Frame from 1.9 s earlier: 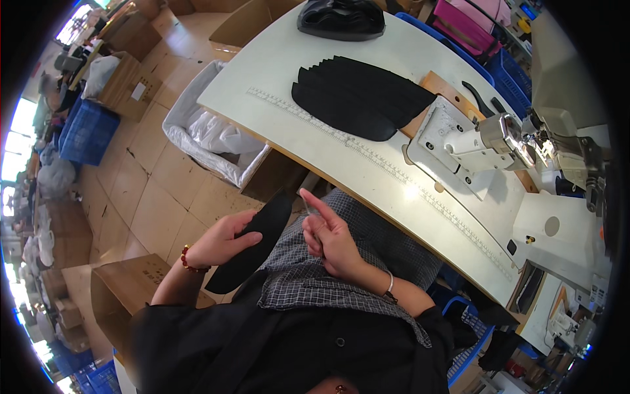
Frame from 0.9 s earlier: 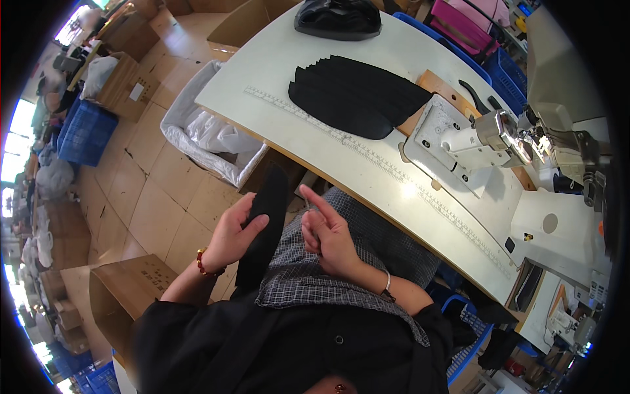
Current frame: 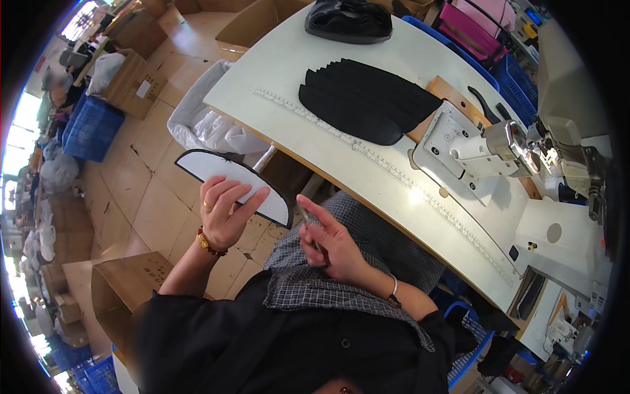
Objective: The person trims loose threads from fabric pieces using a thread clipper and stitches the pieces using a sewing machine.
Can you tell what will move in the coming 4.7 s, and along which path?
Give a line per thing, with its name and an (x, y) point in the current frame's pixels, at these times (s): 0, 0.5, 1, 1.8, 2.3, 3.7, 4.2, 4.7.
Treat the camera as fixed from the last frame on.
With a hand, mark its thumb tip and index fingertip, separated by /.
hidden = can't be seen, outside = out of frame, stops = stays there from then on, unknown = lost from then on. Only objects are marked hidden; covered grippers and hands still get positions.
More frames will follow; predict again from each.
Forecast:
curved black fabric piece with white backing: (238, 182) (246, 187) (240, 183) (232, 188) (242, 185) (264, 184) (263, 187) (272, 200)
metal thread clipper: (310, 223) (309, 223) (305, 234) (314, 219) (319, 210) (304, 233) stops
left hand: (250, 207)/(264, 192) (253, 212)/(271, 201) (250, 209)/(267, 193) (244, 205)/(260, 184) (250, 209)/(269, 196) (265, 190)/(261, 164) (265, 195)/(262, 169) (271, 210)/(272, 180)
right hand: (312, 224)/(304, 199) (310, 225)/(301, 201) (303, 233)/(291, 209) (317, 218)/(314, 193) (308, 220)/(296, 209) (307, 227)/(297, 201) (301, 234)/(294, 201) (301, 231)/(292, 202)

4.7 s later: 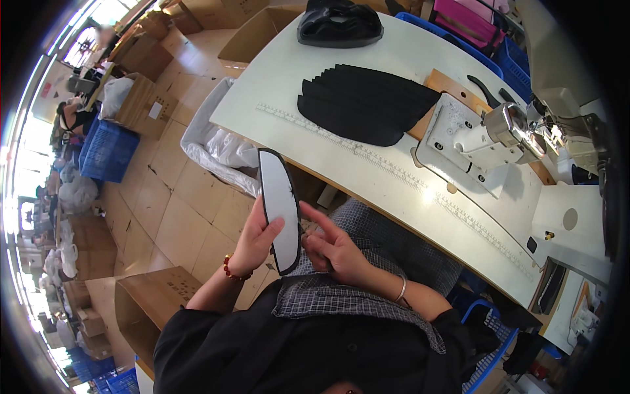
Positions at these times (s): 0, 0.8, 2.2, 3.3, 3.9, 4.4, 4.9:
curved black fabric piece with white backing: (281, 210) (286, 220) (277, 249) (266, 257) (263, 238) (281, 238) (282, 232)
metal thread clipper: (310, 241) (311, 230) (322, 227) (313, 232) (316, 245) (325, 217) (314, 241)
left hand: (280, 220)/(280, 191) (284, 235)/(286, 203) (272, 263)/(283, 236) (258, 270)/(271, 252) (260, 251)/(269, 225) (278, 253)/(287, 225) (281, 242)/(287, 216)
right hand: (310, 239)/(300, 211) (312, 230)/(306, 204) (316, 227)/(312, 201) (313, 236)/(305, 210) (313, 233)/(307, 216) (320, 224)/(319, 196) (315, 230)/(309, 205)

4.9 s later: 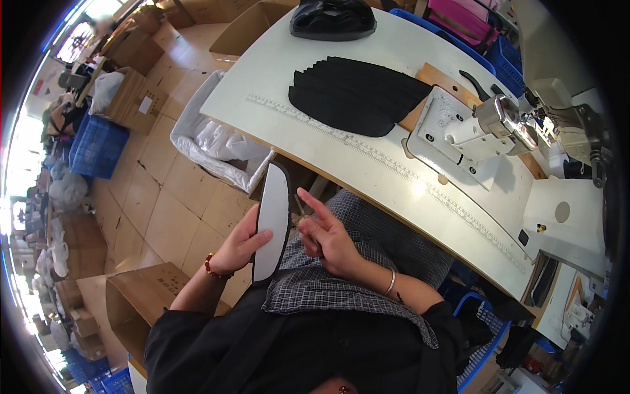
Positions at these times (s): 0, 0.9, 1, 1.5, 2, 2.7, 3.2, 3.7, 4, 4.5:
curved black fabric piece with white backing: (273, 223) (269, 216) (269, 215) (258, 203) (276, 204) (277, 205) (278, 206) (278, 207) (278, 206) (280, 172)
metal thread clipper: (304, 232) (310, 215) (308, 212) (326, 206) (317, 197) (312, 206) (306, 214) (307, 209) (313, 206) hidden
left hand: (271, 233)/(277, 207) (268, 227)/(272, 201) (268, 228)/(272, 200) (240, 201)/(259, 190) (262, 210)/(284, 203) (275, 197)/(276, 190) (276, 199)/(277, 191) (276, 199)/(278, 192) (275, 197)/(280, 188) (277, 161)/(280, 159)
right hand: (306, 220)/(299, 195) (308, 220)/(306, 191) (309, 220)/(306, 189) (314, 212)/(300, 208) (307, 202)/(294, 211) (312, 211)/(306, 186) (305, 221)/(295, 196) (307, 219)/(298, 193) (308, 213)/(302, 190) (296, 167)/(299, 169)

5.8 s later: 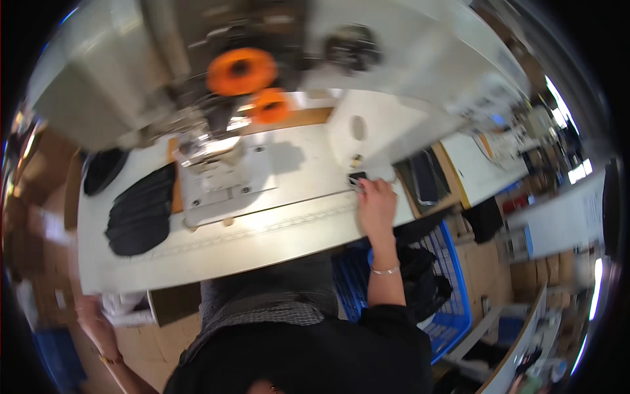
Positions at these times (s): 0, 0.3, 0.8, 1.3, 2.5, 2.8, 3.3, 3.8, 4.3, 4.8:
curved black fabric piece with white backing: hidden (107, 267) (165, 210) (177, 200) (209, 204) (211, 203) (210, 199) (209, 198) (209, 195) (205, 193)
metal thread clipper: (358, 184) (368, 188) stops
black fabric shoe upper: hidden hidden (410, 277) (416, 230) (241, 195) (242, 197) (231, 193) (237, 182) (224, 185) (221, 189)
left hand: (96, 308)/(97, 301) (100, 269)/(93, 251) (154, 194)/(164, 191) (163, 178)/(163, 177) (203, 194)/(204, 176) (207, 197)/(207, 178) (203, 192)/(201, 172) (207, 182)/(200, 167) (197, 176)/(197, 161) (189, 204)/(198, 179)
right hand: (362, 196)/(362, 183) (373, 207)/(381, 202) (424, 278)/(431, 267) (449, 220)/(455, 205) (239, 196)/(229, 194) (243, 201)/(232, 198) (241, 217)/(226, 199) (238, 211)/(223, 192) (248, 188)/(227, 179) (250, 192)/(228, 180)

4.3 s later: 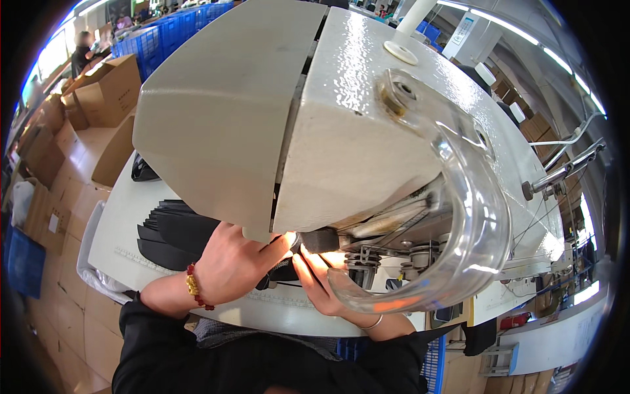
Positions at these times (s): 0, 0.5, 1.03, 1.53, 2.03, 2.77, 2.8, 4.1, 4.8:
curved black fabric piece with white backing: (281, 266) (276, 261) (269, 265) (273, 265) (277, 255) (281, 250) (281, 250) (263, 277) (262, 280)
black fabric shoe upper: (298, 264) (293, 265) (290, 269) (296, 265) (291, 276) (303, 268) (303, 268) (294, 271) (295, 273)
left hand: (278, 247)/(285, 235) (262, 269)/(280, 253) (238, 275)/(272, 257) (250, 279)/(275, 253) (267, 282)/(287, 254) (287, 270)/(294, 245) (288, 269)/(295, 245) (257, 262)/(282, 256) (264, 273)/(279, 268)
right hand: (313, 269)/(301, 258) (311, 272)/(301, 257) (311, 274)/(299, 256) (321, 269)/(317, 249) (310, 275)/(310, 257) (289, 277)/(291, 284) (289, 278)/(292, 285) (286, 278)/(288, 268) (294, 279)/(288, 280)

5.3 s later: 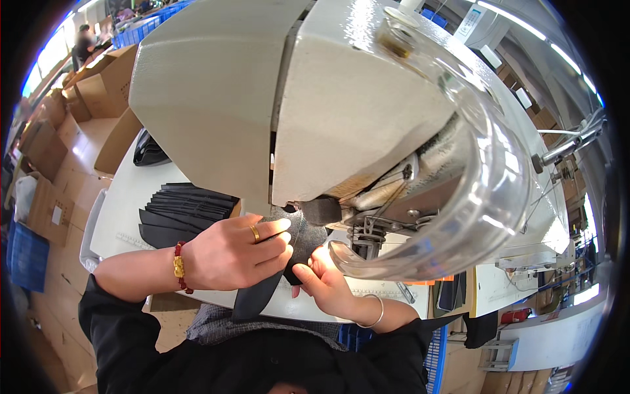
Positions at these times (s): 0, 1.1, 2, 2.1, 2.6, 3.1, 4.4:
curved black fabric piece with white backing: (270, 268) (267, 264) (271, 249) (270, 247) (270, 243) (273, 241) (280, 237)
left hand: (267, 261)/(283, 251) (269, 251)/(280, 240) (280, 227)/(287, 215) (277, 226)/(285, 217) (263, 234)/(278, 219) (248, 230)/(273, 227) (259, 221)/(274, 217)
right hand: (293, 267)/(301, 269) (297, 264)/(302, 285) (306, 264)/(299, 261) (308, 260)/(303, 257) (327, 261)/(333, 247) (325, 258)/(326, 241) (323, 250)/(317, 229)

